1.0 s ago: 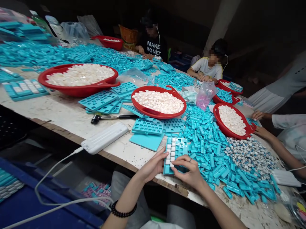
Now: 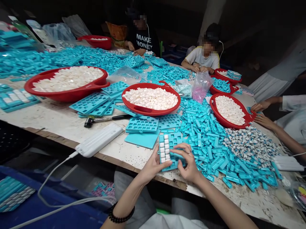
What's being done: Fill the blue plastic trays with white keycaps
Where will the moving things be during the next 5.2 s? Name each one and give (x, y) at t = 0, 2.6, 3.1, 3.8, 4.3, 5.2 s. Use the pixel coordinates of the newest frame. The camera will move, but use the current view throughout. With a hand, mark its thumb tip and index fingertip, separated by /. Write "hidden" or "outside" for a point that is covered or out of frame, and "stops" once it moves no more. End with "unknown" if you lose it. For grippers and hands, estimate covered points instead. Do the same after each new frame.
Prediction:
blue plastic tray partly filled with white keycaps: (171, 151) (168, 149) (168, 148) (163, 145) (165, 144) (166, 144)
small key switch: hidden hidden (242, 143) (178, 152) hidden hidden
left hand: (171, 160)/(163, 138) (169, 156)/(162, 138) (169, 157)/(160, 137) (166, 154)/(159, 139) (163, 150)/(160, 138) (164, 151)/(160, 138)
right hand: (177, 159)/(170, 151) (251, 161)/(248, 148) (241, 142)/(240, 143) (178, 153)/(176, 151) (167, 162)/(164, 159) (167, 163)/(162, 160)

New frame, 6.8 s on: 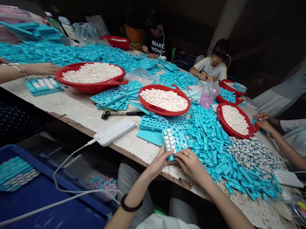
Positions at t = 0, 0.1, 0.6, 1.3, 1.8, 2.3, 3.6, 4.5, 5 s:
blue plastic tray partly filled with white keycaps: (175, 142) (175, 143) (175, 143) (175, 144) (178, 144) (178, 143) (181, 145) (178, 143) (177, 142)
white keycap: hidden hidden hidden (183, 106) (183, 139) (178, 157) hidden hidden hidden
left hand: (174, 149)/(171, 138) (173, 149)/(170, 137) (173, 149)/(169, 137) (173, 150)/(169, 138) (174, 150)/(172, 139) (176, 149)/(173, 138) (182, 159)/(179, 146) (179, 153)/(174, 139) (178, 152)/(172, 138)
right hand: (177, 158)/(173, 157) (176, 158)/(172, 157) (179, 108)/(177, 106) (182, 107)/(180, 105) (183, 140)/(183, 135) (180, 159)/(177, 155) (180, 163)/(177, 159) (230, 143)/(228, 142) (238, 144)/(239, 145)

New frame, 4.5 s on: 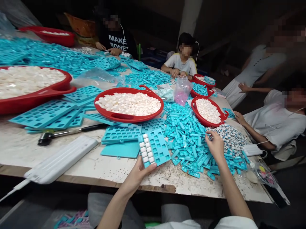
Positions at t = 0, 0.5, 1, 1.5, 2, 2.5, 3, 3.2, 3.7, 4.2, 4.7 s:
small white key switch: hidden hidden hidden hidden hidden (213, 152) (195, 152) (175, 156) (158, 156) hidden hidden
right hand: (206, 136)/(204, 135) (214, 134)/(215, 134) (216, 136)/(215, 137) (213, 137)/(213, 139) (217, 142)/(214, 141) (214, 153)/(212, 151) (194, 154)/(191, 150) (173, 158)/(170, 153) (160, 158)/(155, 158) (158, 161)/(154, 159) (157, 161)/(155, 159)

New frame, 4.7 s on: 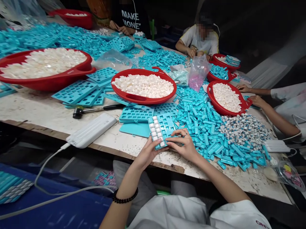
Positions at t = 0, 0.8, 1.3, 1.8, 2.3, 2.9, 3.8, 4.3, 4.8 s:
left hand: (161, 138)/(161, 129) (162, 138)/(162, 129) (162, 137)/(160, 127) (163, 140)/(159, 128) (163, 142)/(160, 128) (166, 144)/(161, 133) (164, 143)/(160, 130) (162, 143)/(159, 130) (165, 147)/(161, 131)
right hand: (168, 142)/(165, 140) (167, 142)/(166, 140) (194, 120)/(190, 117) (199, 117)/(200, 114) (166, 149)/(163, 142) (165, 149)/(161, 143) (164, 150)/(161, 143) (209, 130)/(205, 128) (235, 130)/(234, 129)

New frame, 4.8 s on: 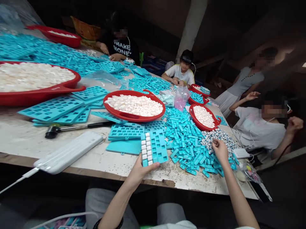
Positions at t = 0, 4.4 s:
right hand: (213, 142)/(213, 141) (166, 152)/(164, 149)

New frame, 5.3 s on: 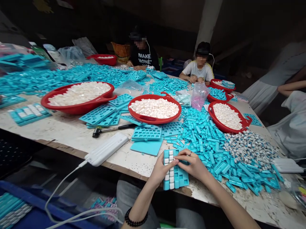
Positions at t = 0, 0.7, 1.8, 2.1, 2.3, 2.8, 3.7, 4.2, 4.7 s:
left hand: (178, 158)/(175, 152) (177, 159)/(173, 153) (170, 153)/(171, 149) (171, 153)/(172, 150) (177, 157)/(173, 153) (175, 158)/(171, 156) (178, 160)/(173, 157) (169, 155)/(171, 152) (176, 161)/(172, 155)
right hand: (177, 162)/(173, 158) (177, 162)/(173, 159) (178, 160)/(176, 156) (177, 162)/(174, 158) (177, 161)/(173, 158) (180, 161)/(173, 155) (179, 158)/(174, 152) (172, 167)/(178, 147) (173, 164)/(178, 150)

